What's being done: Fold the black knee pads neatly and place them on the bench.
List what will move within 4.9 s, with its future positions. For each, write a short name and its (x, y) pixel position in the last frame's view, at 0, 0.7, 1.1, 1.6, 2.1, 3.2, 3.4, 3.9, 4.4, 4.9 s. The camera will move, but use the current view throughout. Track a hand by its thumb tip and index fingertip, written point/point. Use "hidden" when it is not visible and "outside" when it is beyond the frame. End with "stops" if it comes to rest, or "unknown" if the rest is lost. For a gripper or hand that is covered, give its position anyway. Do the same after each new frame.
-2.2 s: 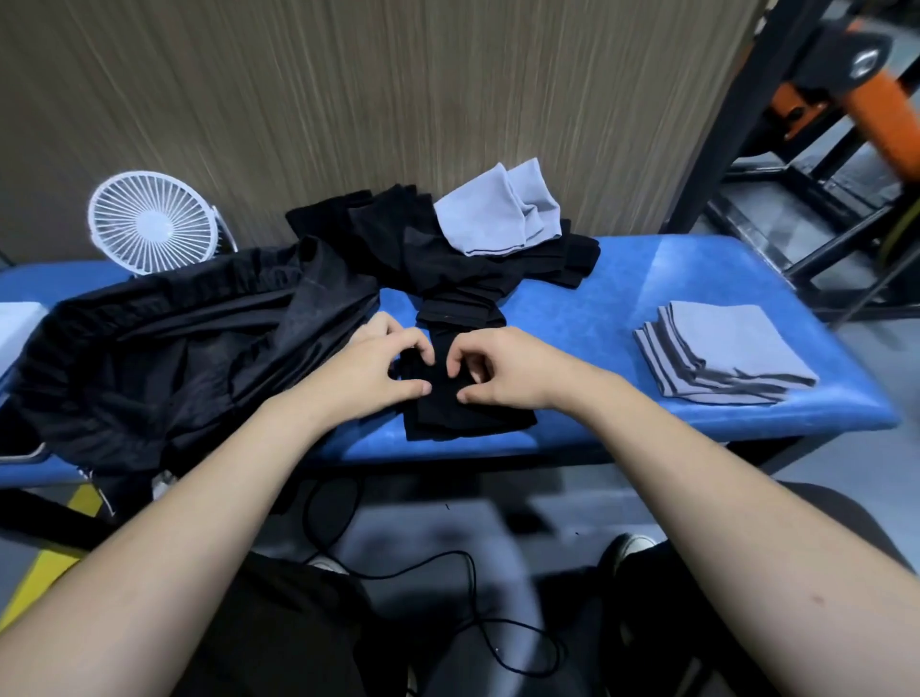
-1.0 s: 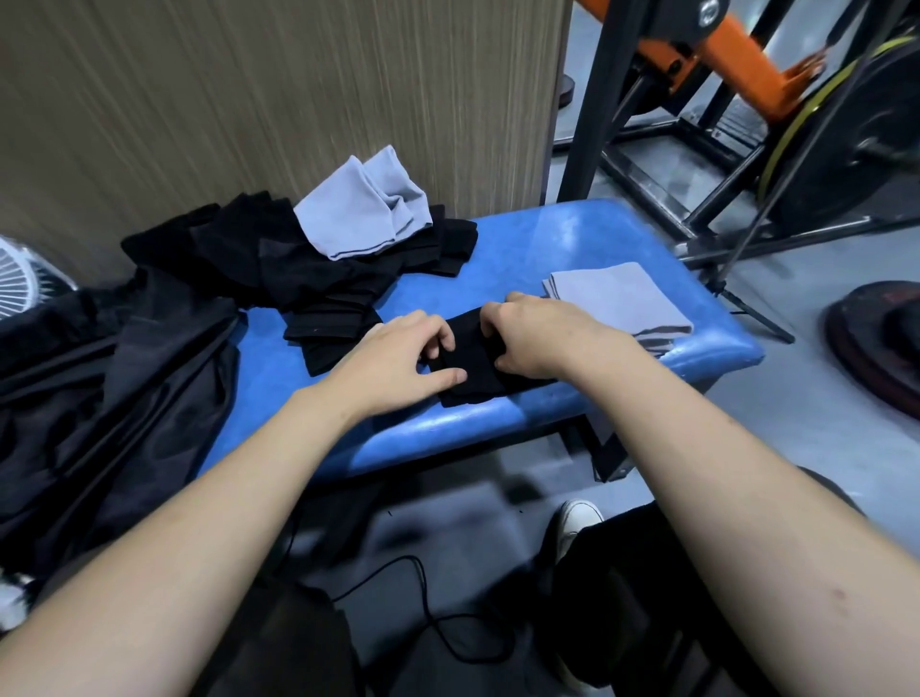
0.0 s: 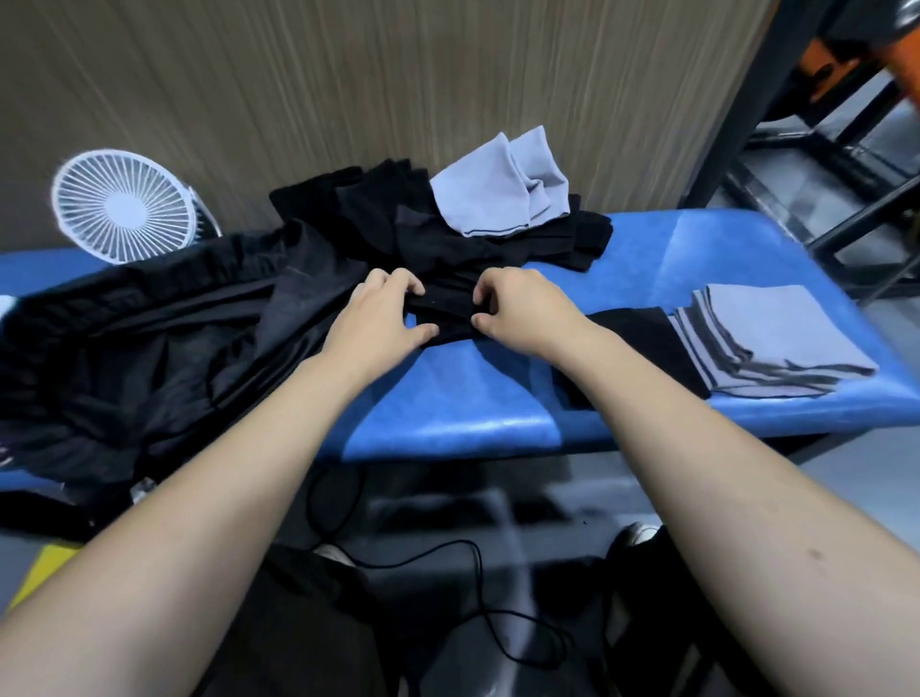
small black elastic sleeves: (448, 299) (442, 278) (425, 270) (409, 333) (421, 350) (428, 395) (427, 403) (414, 411) (412, 414) (468, 424)
small black elastic sleeves: (448, 329) (448, 329) (448, 329) (448, 329) (448, 329) (448, 329) (448, 329) (448, 329) (448, 329) (428, 321)
left hand: (435, 328)/(419, 293) (424, 262)/(420, 254) (392, 241)/(388, 239) (352, 237)/(365, 236) (372, 255)/(381, 285) (400, 388)/(404, 337) (403, 389)/(409, 354) (410, 371)/(412, 350) (395, 337)/(417, 345) (427, 347)/(409, 326)
right hand: (476, 315)/(477, 300) (462, 301)/(471, 274) (490, 274)/(469, 258) (425, 309)/(442, 350) (479, 335)/(465, 336) (467, 369)/(457, 351) (476, 368)/(464, 356) (422, 365)/(424, 350) (423, 383)/(407, 362) (446, 428)/(428, 385)

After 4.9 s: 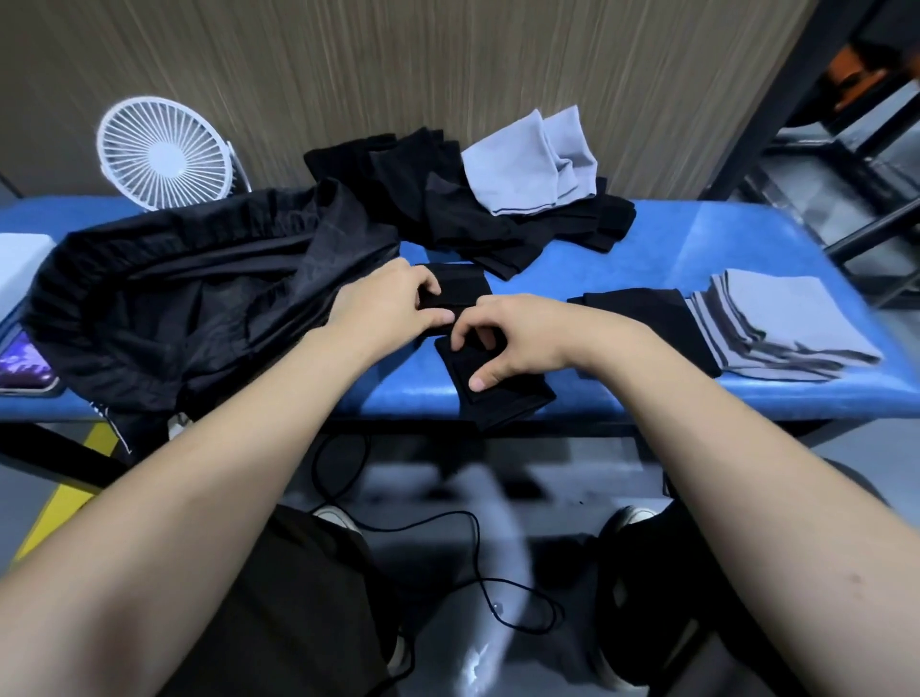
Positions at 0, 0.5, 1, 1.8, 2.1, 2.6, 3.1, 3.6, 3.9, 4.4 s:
small black elastic sleeves: (494, 379) (521, 368) (541, 352) stops
small black elastic sleeves: (454, 287) (438, 298) (424, 312) (420, 252) (417, 244) (425, 247) (409, 247) (441, 270) (450, 284) (453, 276)
left hand: (452, 311)/(436, 291) (426, 313)/(417, 282) (407, 326)/(407, 290) (405, 261)/(403, 206) (387, 273)/(407, 198) (397, 266)/(410, 202) (391, 240)/(385, 200) (434, 273)/(442, 244) (427, 240)/(450, 252) (431, 276)/(439, 253)
right hand: (468, 387)/(453, 347) (499, 359)/(501, 319) (496, 310)/(497, 288) (430, 265)/(442, 214) (434, 260)/(445, 234) (448, 270)/(461, 234) (455, 245)/(455, 235) (441, 266)/(443, 252) (437, 276)/(454, 258) (452, 284)/(456, 234)

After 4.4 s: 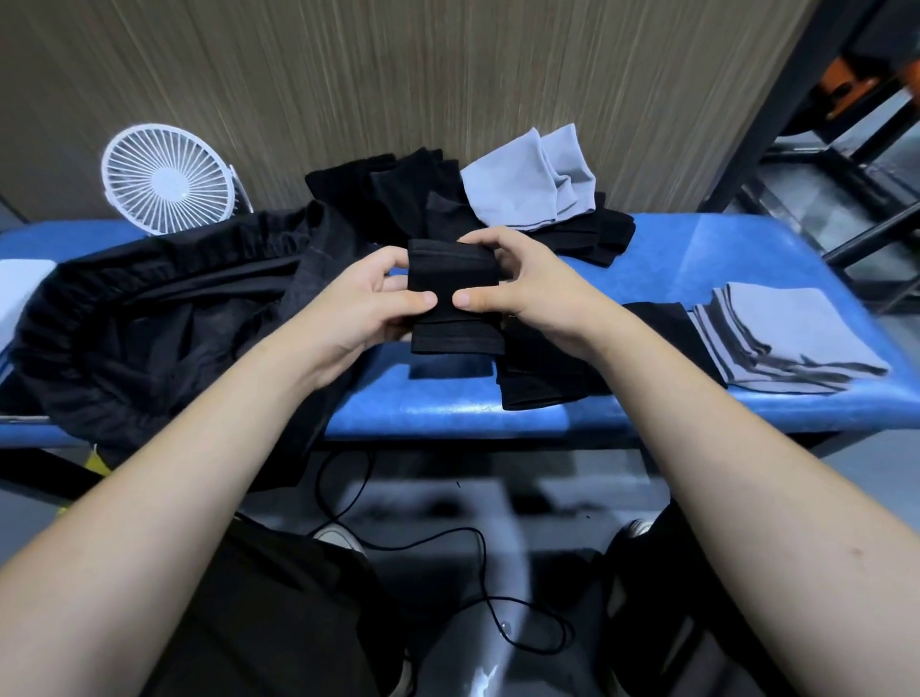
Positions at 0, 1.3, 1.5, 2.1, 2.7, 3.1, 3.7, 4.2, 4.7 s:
small black elastic sleeves: (456, 296) (534, 354) (536, 356) (538, 368) stops
black knee pad with grey ring: (451, 218) (451, 218) (451, 218) (451, 218) (468, 217) (480, 208) (492, 198) (496, 248) (509, 294)
left hand: (433, 296)/(440, 273) (510, 334)/(510, 309) (506, 337)/(509, 317) (493, 298)/(491, 280) (456, 243)/(443, 229) (459, 212)/(444, 205) (384, 222)/(391, 211) (387, 250)/(376, 215) (412, 325)/(414, 285)
right hand: (454, 304)/(458, 254) (534, 327)/(529, 292) (529, 344)/(522, 312) (526, 301)/(529, 285) (491, 265)/(495, 229) (507, 224)/(508, 221) (567, 175)/(564, 162) (594, 223)/(583, 188) (580, 287)/(570, 248)

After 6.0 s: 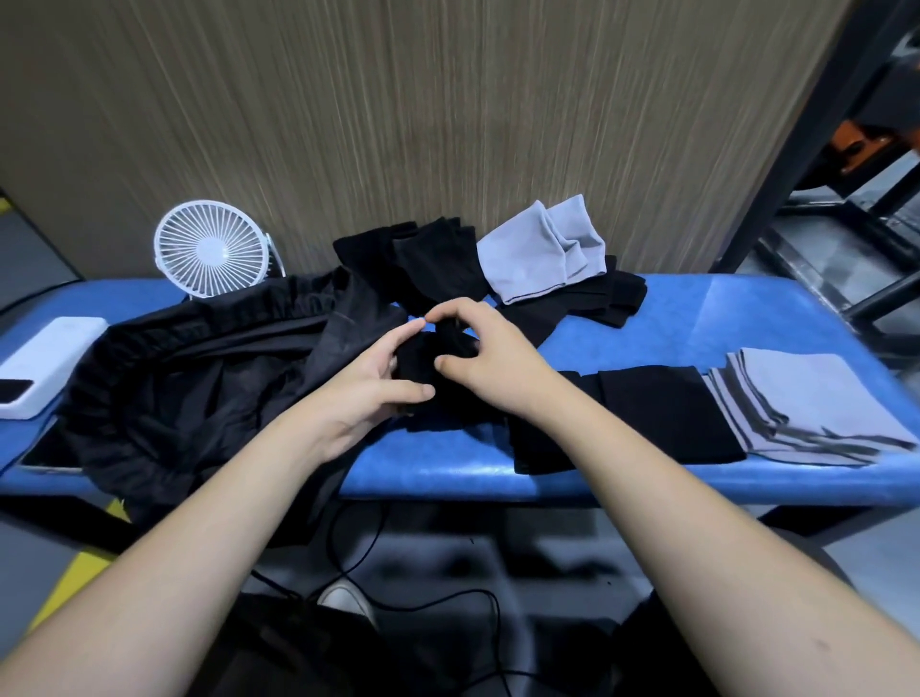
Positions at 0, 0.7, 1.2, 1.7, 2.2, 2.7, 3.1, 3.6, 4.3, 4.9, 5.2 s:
black knee pad with grey ring: (448, 381) (416, 371) (414, 342) (504, 324) (674, 376) (695, 406) (685, 411) (680, 408) (668, 403) stops
light grey knee pad: (520, 254) (520, 254) (520, 254) (520, 254) (520, 254) (520, 254) (520, 254) (520, 254) (520, 250) (507, 254) (458, 286)
left hand: (427, 394)/(433, 326) (388, 364)/(408, 321) (380, 346)/(389, 293) (463, 339)/(472, 305) (626, 385)/(637, 342) (650, 400)/(657, 360) (639, 406)/(634, 380) (627, 380)/(624, 372) (547, 314)/(544, 287) (465, 271)/(469, 271) (428, 287)/(445, 278)
right hand: (438, 362)/(426, 321) (456, 354)/(449, 327) (453, 347)/(447, 276) (539, 328)/(525, 299) (713, 375)/(682, 346) (717, 398)/(683, 363) (707, 409)/(693, 384) (688, 385)/(684, 376) (543, 296)/(542, 271) (536, 296)/(530, 268) (513, 305)/(528, 238)

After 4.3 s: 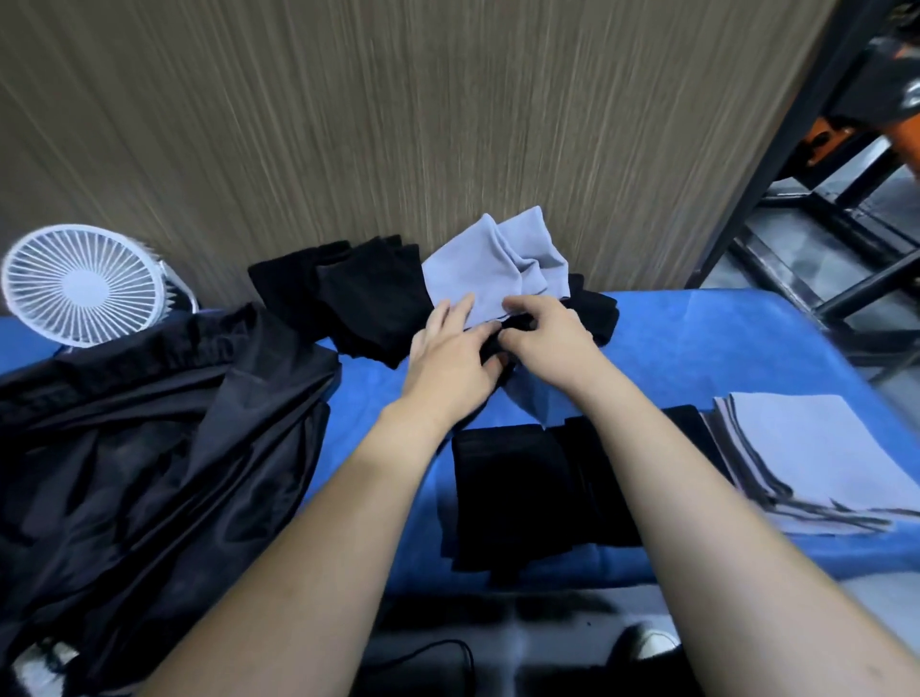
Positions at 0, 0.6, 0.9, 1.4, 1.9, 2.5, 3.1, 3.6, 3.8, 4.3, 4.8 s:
light grey knee pad: (471, 273) (450, 285) (392, 327) (322, 400) (347, 362) (435, 427) (387, 451) (370, 467) (364, 460) (336, 406) (439, 376)
left hand: (504, 351)/(500, 316) (395, 313)/(397, 315) (338, 345)/(355, 337) (228, 406)/(247, 395) (209, 375)/(177, 322) (330, 456)/(338, 418) (343, 491)/(343, 407) (319, 454)/(329, 394) (324, 465)/(324, 395) (270, 410)/(272, 348) (380, 378)/(399, 358)
right hand: (496, 333)/(497, 300) (484, 341)/(476, 306) (460, 348)/(475, 265) (381, 400)/(368, 383) (450, 334)/(462, 308) (533, 415)/(523, 387) (396, 438)/(380, 387) (325, 472)/(322, 403) (347, 474)/(327, 436) (370, 431)/(368, 383) (487, 401)/(471, 366)

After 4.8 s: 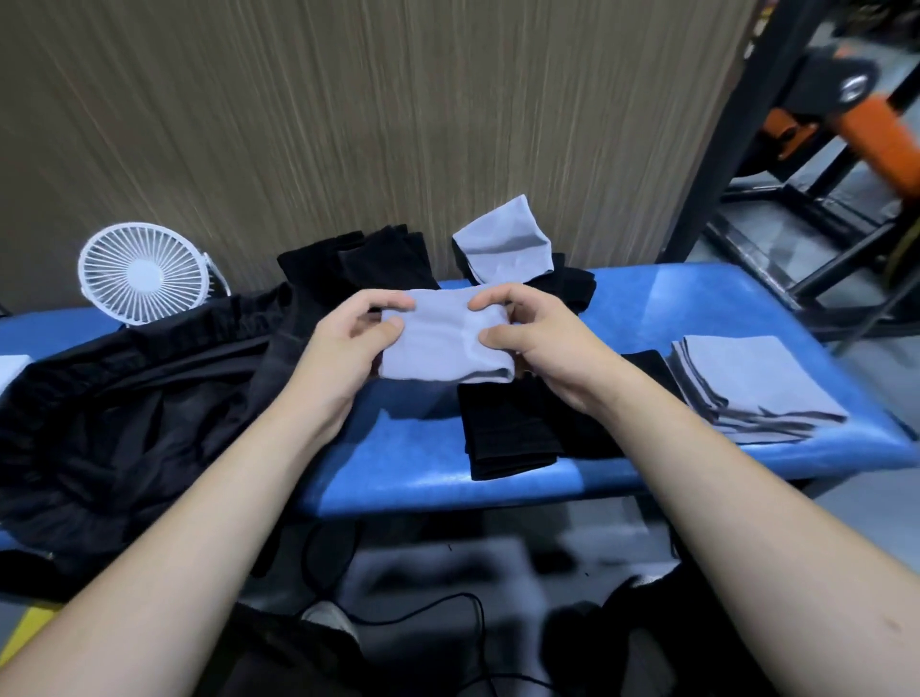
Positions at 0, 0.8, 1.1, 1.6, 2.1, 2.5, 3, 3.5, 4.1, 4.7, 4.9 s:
light grey knee pad: (446, 338) (717, 351) (721, 363) (712, 367) (768, 367) stops
small black elastic sleeves: (476, 322) (476, 322) (476, 322) (476, 322) (476, 322) (481, 319) (449, 345) (388, 342) (355, 338) (370, 330) (366, 327)
left hand: (401, 325)/(415, 309) (712, 367)/(709, 331) (732, 376)/(729, 340) (717, 371)/(711, 346) (558, 317)/(563, 301) (490, 350)/(453, 311) (449, 361)/(436, 322) (386, 345)/(379, 297) (351, 341)/(353, 287) (340, 330)/(340, 279) (334, 326)/(334, 277)
right hand: (486, 342)/(472, 315) (812, 350)/(810, 329) (813, 358)/(812, 339) (797, 368)/(786, 353) (665, 314)/(658, 302) (523, 327)/(519, 313) (456, 364)/(467, 318) (432, 344)/(411, 331) (394, 299)/(399, 321) (384, 322)/(400, 323) (392, 343)/(404, 319)

